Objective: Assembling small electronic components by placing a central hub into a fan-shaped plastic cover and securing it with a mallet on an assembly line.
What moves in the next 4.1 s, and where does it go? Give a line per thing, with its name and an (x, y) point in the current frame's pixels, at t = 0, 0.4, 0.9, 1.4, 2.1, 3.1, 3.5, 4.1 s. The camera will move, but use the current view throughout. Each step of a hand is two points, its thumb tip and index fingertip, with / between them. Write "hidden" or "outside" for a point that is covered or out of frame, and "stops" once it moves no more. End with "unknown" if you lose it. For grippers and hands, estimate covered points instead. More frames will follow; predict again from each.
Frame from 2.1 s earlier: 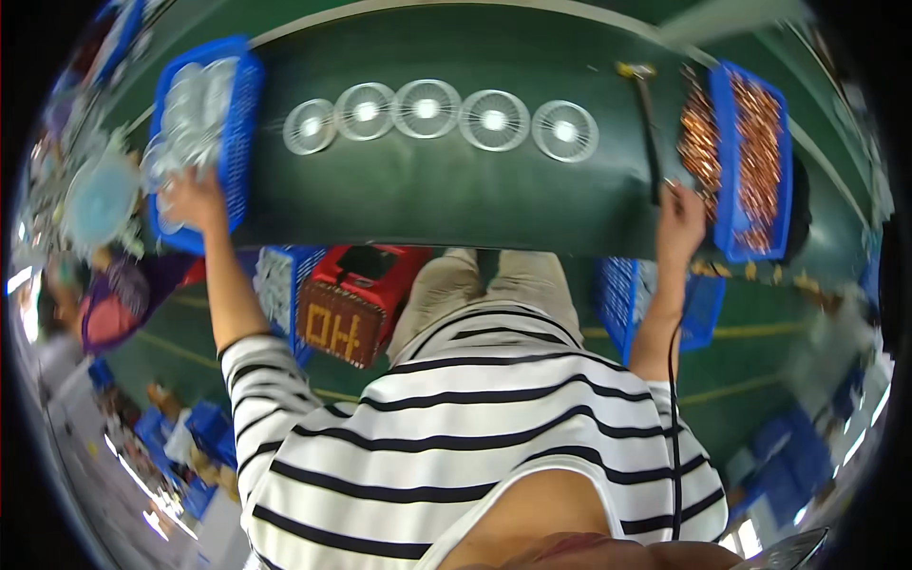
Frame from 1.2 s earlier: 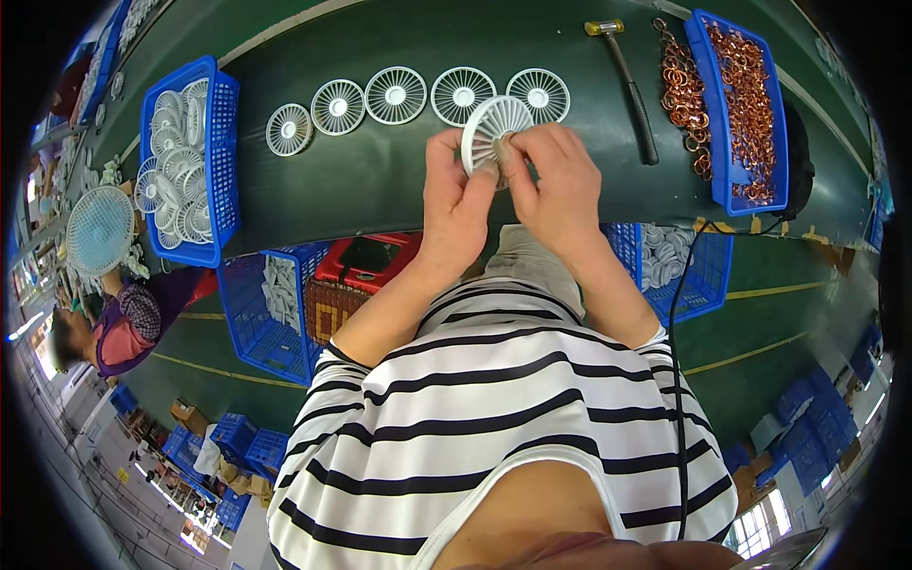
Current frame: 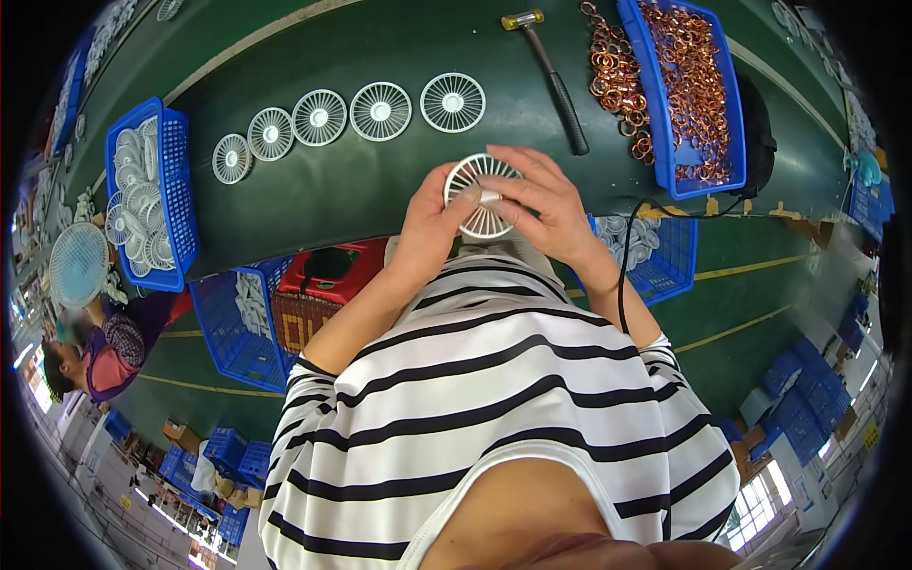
white round fan grille: (484, 197) (522, 194) (521, 176) (503, 139) stops
white round fan grille: hidden hidden hidden hidden hidden (415, 169) (451, 186) (476, 239)
small copper ring: (487, 197) (515, 196) hidden hidden hidden hidden hidden hidden
small copper ring: hidden hidden hidden hidden (622, 160) (432, 215) (452, 234) (477, 277)
left hand: (472, 186)/(475, 172) (505, 180)/(508, 170) (517, 188)/(529, 168) (460, 141)/(464, 124) (181, 115)/(162, 127) (348, 194)/(367, 179) (433, 242)/(422, 208) (474, 272)/(471, 234)
right hand: (499, 208)/(488, 175) (516, 209)/(510, 187) (611, 135)/(624, 124) (615, 123)/(621, 125) (631, 155)/(637, 159) (440, 228)/(439, 226) (460, 253)/(456, 245) (494, 280)/(490, 257)

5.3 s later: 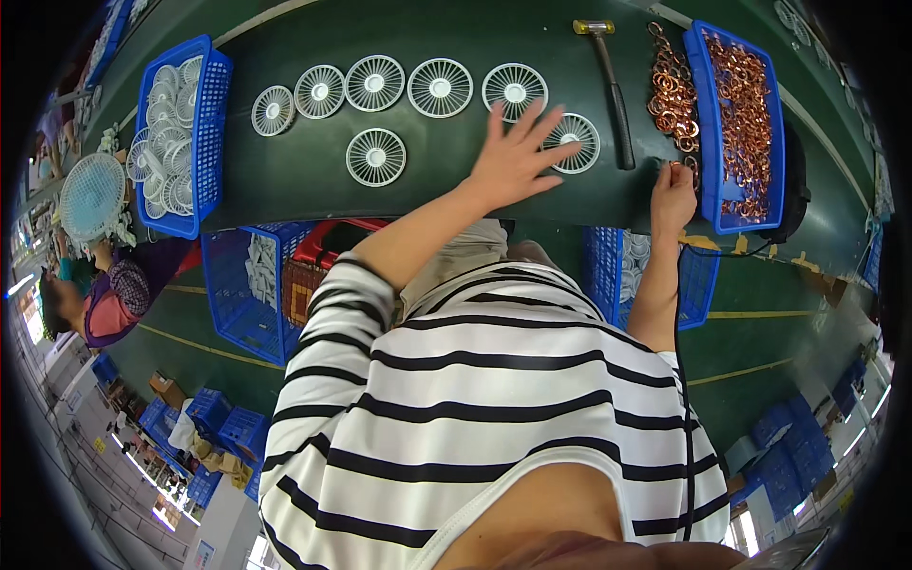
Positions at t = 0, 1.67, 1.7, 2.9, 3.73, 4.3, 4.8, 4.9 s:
white round fan grille: (376, 157) (570, 163) (572, 164) (572, 163) (533, 193) (535, 205) (531, 172) (528, 171)
red stool with woven cushion: (319, 266) (319, 266) (319, 266) (335, 281) hidden hidden hidden hidden
small copper ring: hidden hidden hidden hidden (536, 208) (539, 221) (548, 182) hidden
small copper ring: (667, 164) (621, 178) (620, 177) (561, 195) (499, 227) (506, 213) (513, 201) (516, 195)
left hand: (557, 180)/(574, 148) (574, 199)/(585, 170) (582, 200)/(591, 170) (369, 260)/(377, 251) (414, 226)/(425, 219) (397, 256)/(408, 249) (384, 245)/(396, 236) (379, 249)/(390, 239)
right hand: (666, 162)/(671, 169) (611, 188)/(612, 181) (615, 190)/(615, 183) (558, 202)/(552, 197) (496, 233)/(497, 217) (506, 245)/(503, 223) (504, 213)/(511, 200) (508, 206)/(515, 201)

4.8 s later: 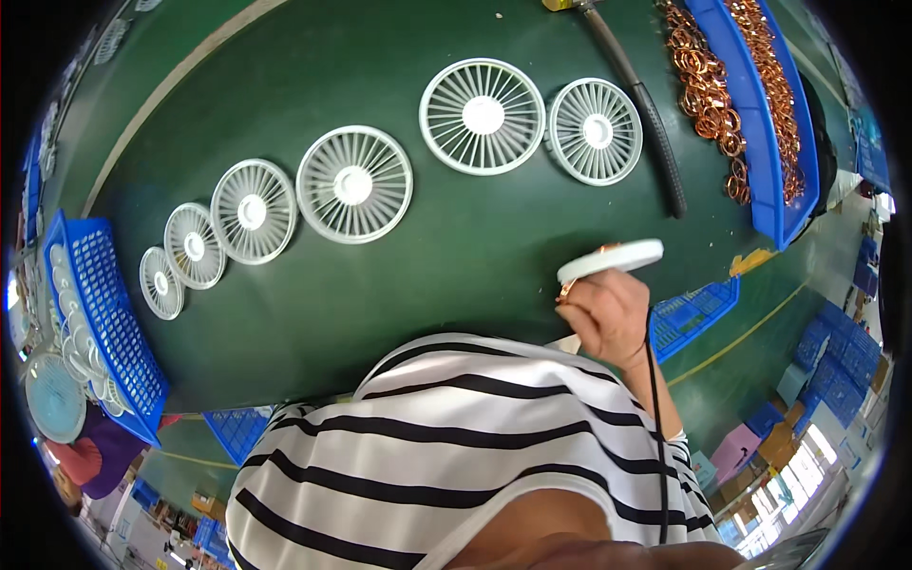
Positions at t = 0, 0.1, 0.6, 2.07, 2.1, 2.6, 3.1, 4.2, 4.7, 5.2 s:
white round fan grille: hidden hidden hidden hidden hidden hidden hidden (389, 344) (406, 333) (456, 354)
small copper ring: (566, 289) (567, 279) (776, 249) (614, 248) (597, 256) (609, 215) (578, 246) (431, 358) (421, 322) (454, 349)
left hand: (394, 368)/(404, 349) (389, 373)/(397, 353) (350, 373)/(361, 351) (480, 236)/(502, 211) (465, 254)/(486, 232) (103, 374)/(94, 368) (105, 322)/(91, 313) (304, 331)/(347, 316) (391, 348)/(377, 289) (448, 353)/(423, 299)
right hand: (555, 308)/(566, 291) (559, 298)/(570, 290) (769, 259)/(764, 248) (607, 264)/(614, 258) (597, 273)/(603, 269) (609, 234)/(614, 227) (577, 262)/(580, 256) (438, 363)/(441, 386) (431, 335)/(431, 338) (488, 357)/(471, 351)

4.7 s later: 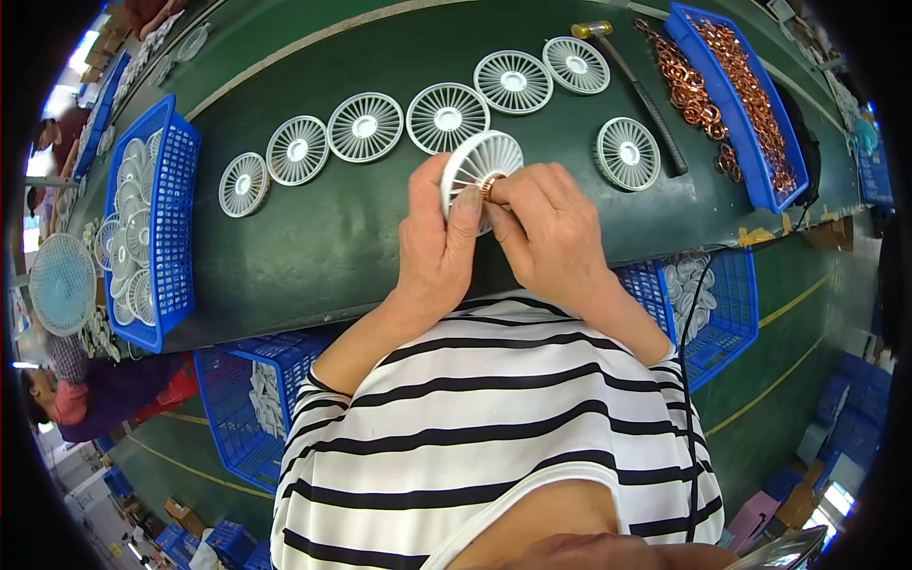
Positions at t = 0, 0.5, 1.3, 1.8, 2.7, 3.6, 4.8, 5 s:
white round fan grille: (482, 180) (506, 222) (522, 188) stops
white round fan grille: hidden hidden hidden hidden (512, 160) (491, 207) (432, 167) (432, 167)
stack of white round fan grilles: (447, 118) (447, 118) (440, 78) stops
small copper ring: (490, 188) (511, 227) hidden hidden hidden hidden hidden hidden
small copper ring: hidden hidden (718, 146) (685, 153) (522, 197) (499, 212) hidden hidden
left hand: (468, 193)/(461, 159) (505, 235)/(491, 180) (463, 137)/(478, 99) (161, 174)/(149, 161) (479, 203)/(500, 164) (487, 231)/(477, 174) (257, 191)/(241, 168) (160, 230)/(134, 229)
right hand: (494, 209)/(498, 196) (538, 247)/(527, 218) (710, 150)/(717, 153) (728, 165)/(728, 168) (512, 219)/(524, 207) (513, 229)/(515, 196) (722, 142)/(722, 150) (725, 135)/(727, 141)

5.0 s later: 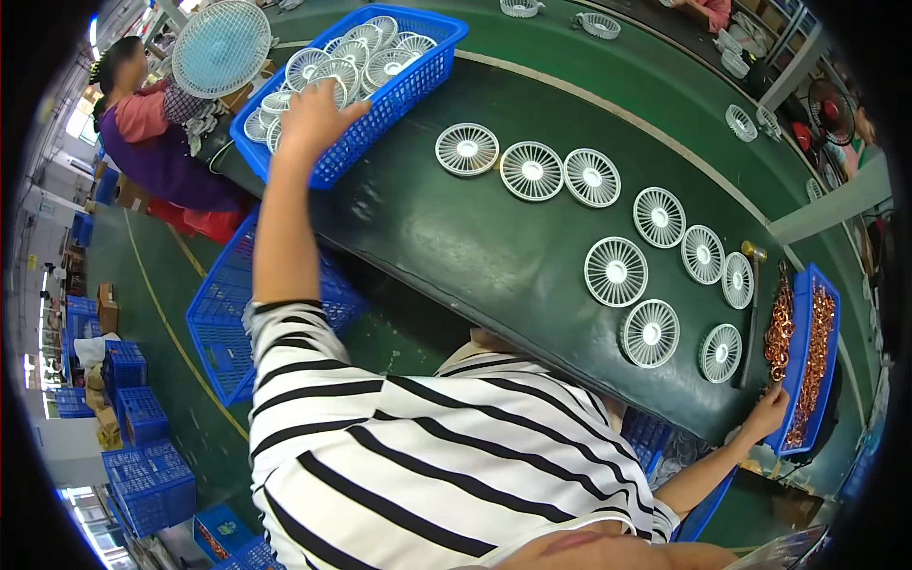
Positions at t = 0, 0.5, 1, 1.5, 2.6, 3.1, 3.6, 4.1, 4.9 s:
white round fan grille: hidden (284, 81) (647, 284) (666, 323) (649, 394) (659, 378) (591, 242) (587, 257) (587, 257)
white round fan grille: hidden hidden hidden hidden hidden hidden hidden (339, 70) (347, 121)
small copper ring: hidden hidden (727, 370) (648, 321) (610, 385) (623, 369) hidden hidden hidden
left hand: (362, 102)/(338, 77) (315, 90)/(301, 76) (592, 256)/(600, 244) (641, 311)/(647, 289) (609, 379)/(628, 344) (608, 371)/(634, 336) (548, 245)/(562, 220) (332, 84)/(322, 59) (332, 110)/(311, 102)
right hand: (778, 383)/(775, 388) (756, 387)/(755, 395) (712, 376)/(723, 376) (641, 335)/(650, 334) (605, 403)/(616, 381) (627, 377)/(652, 338) (764, 345)/(768, 354) (766, 351)/(764, 364) (723, 359)/(735, 354)

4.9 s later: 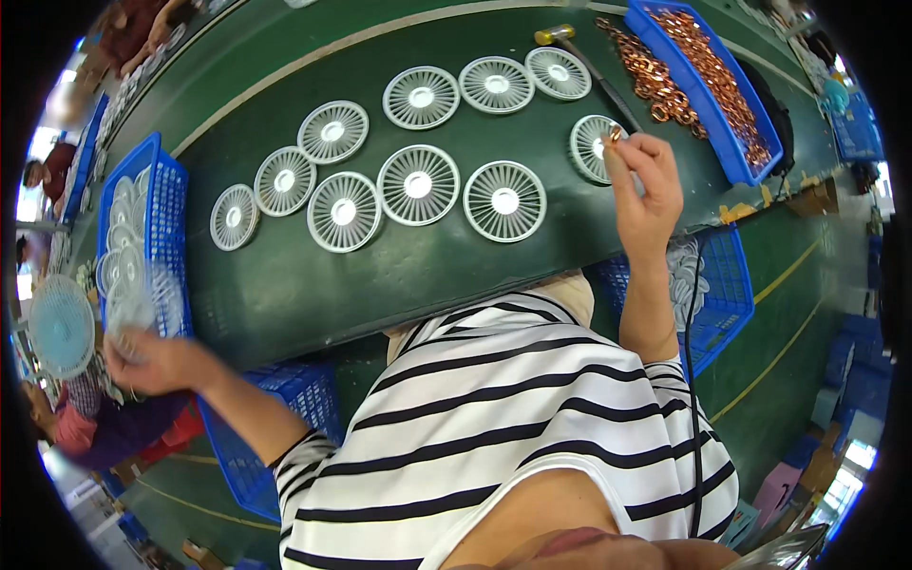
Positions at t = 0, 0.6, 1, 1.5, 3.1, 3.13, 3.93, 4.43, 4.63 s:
white round fan grille: (144, 306) (453, 188) (458, 197) (470, 246) (304, 249) stops
white round fan grille: hidden hidden hidden hidden hidden hidden (131, 312) (422, 196) (445, 200)
small copper ring: (614, 137) (482, 193) (469, 196) hidden hidden hidden hidden hidden hidden
small copper ring: hidden hidden hidden hidden hidden hidden (654, 118) (505, 205) (464, 205)
left hand: (126, 316)/(115, 324) (415, 203)/(444, 182) (460, 231)/(434, 191) (459, 252)/(449, 198) (247, 266)/(236, 254) (220, 270)/(209, 259) (125, 311)/(120, 321) (370, 204)/(385, 188) (404, 201)/(413, 182)
right hand: (602, 158)/(609, 143) (474, 213)/(488, 207) (469, 210)/(480, 205) (479, 257)/(461, 231) (670, 114)/(680, 119) (670, 113)/(681, 117) (649, 128)/(655, 123) (494, 228)/(506, 217) (461, 235)/(472, 222)

